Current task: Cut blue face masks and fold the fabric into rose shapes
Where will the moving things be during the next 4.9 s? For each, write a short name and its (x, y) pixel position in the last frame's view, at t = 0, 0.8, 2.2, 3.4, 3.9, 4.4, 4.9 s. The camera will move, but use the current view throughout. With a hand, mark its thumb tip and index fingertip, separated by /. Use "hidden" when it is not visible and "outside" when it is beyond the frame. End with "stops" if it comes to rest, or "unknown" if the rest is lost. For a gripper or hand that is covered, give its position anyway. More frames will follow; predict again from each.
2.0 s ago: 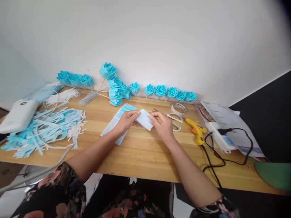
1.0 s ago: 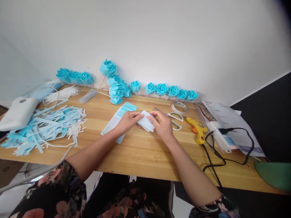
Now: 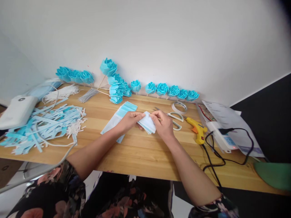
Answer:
pale blue-white folded mask fabric: (147, 122) (146, 123) (147, 121) (145, 123) (145, 122) (146, 121) (147, 116)
left hand: (148, 114)/(147, 121) (145, 112)/(144, 120) (148, 118)/(148, 117) (144, 111)/(142, 114) (147, 114)/(143, 116) (147, 114)/(143, 115) (142, 109)/(141, 113)
right hand: (151, 114)/(151, 117) (150, 116)/(149, 120) (150, 116)/(150, 116) (148, 121)/(149, 121) (149, 117)/(149, 118) (149, 116)/(149, 116) (157, 111)/(157, 112)

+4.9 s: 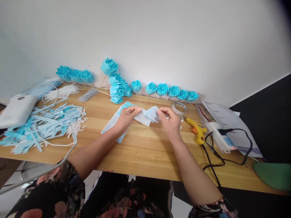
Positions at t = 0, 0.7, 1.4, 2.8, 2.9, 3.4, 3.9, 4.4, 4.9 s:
left hand: (143, 109)/(141, 113) (146, 112)/(144, 116) (145, 118)/(148, 108) (150, 121)/(149, 118) (150, 119)/(149, 118) (145, 112)/(143, 113) (144, 111)/(142, 111) (146, 113)/(147, 116) (149, 116)/(151, 115)
right hand: (158, 111)/(157, 112) (151, 116)/(149, 117) (148, 117)/(149, 118) (152, 115)/(152, 115) (152, 115)/(152, 115) (149, 117)/(149, 116) (152, 114)/(150, 113) (151, 114)/(151, 108) (154, 113)/(154, 111)

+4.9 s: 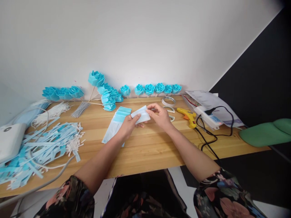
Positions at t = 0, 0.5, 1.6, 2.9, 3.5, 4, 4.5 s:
left hand: (143, 114)/(145, 113) (144, 117)/(146, 116) (144, 116)/(145, 112) (145, 117)/(145, 113) (145, 117)/(146, 116) (139, 112)/(138, 114) (142, 115)/(139, 115)
right hand: (147, 110)/(147, 109) (147, 111)/(147, 110) (147, 112)/(146, 111) (146, 111)/(147, 111) (146, 112)/(146, 108) (143, 115)/(143, 115) (145, 113)/(145, 115)

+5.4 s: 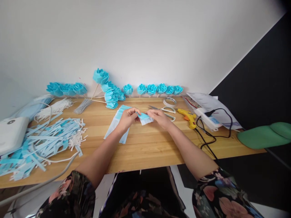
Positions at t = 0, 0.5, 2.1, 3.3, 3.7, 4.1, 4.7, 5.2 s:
pale blue-white folded mask fabric: (145, 119) (144, 118) (142, 117) (142, 114) (142, 114) (144, 114) (142, 112) (141, 116)
left hand: (138, 114)/(139, 115) (146, 112)/(140, 117) unknown
right hand: (147, 112)/(145, 116) (144, 115)/(146, 118) (143, 119)/(141, 115) (143, 117)/(141, 110) (144, 116)/(145, 115) (143, 115)/(148, 115) (145, 114)/(142, 111) (144, 115)/(144, 118)

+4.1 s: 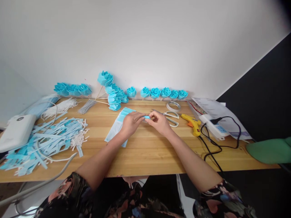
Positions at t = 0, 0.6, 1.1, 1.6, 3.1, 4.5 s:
pale blue-white folded mask fabric: (146, 118) (144, 116) (143, 120) (147, 114) (148, 125) (149, 124)
left hand: (145, 118)/(148, 116) (141, 115)/(144, 116) (145, 116)/(143, 119) (143, 115)/(142, 119) (146, 122)/(146, 114) (122, 105)/(120, 99)
right hand: (145, 120)/(150, 120) (147, 118)/(144, 115) (146, 119)/(146, 122) (150, 114)/(149, 116) (155, 110)/(146, 115) (154, 115)/(150, 112)

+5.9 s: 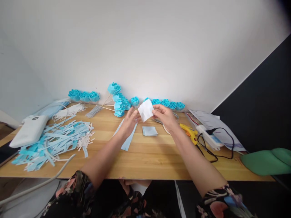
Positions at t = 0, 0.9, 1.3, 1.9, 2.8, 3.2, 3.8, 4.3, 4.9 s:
turquoise and white mask fabric square: (146, 110) (146, 131) (141, 125) (144, 130) (147, 128) (149, 125) (147, 127) (147, 122) (149, 126)
right hand: (152, 111)/(151, 108) (150, 128)/(147, 126) (151, 128)/(148, 128) (146, 127)/(145, 118) (150, 122)/(148, 123) (152, 120)/(151, 121) (148, 123)/(148, 123) (150, 124)/(150, 114) (149, 122)/(148, 123)

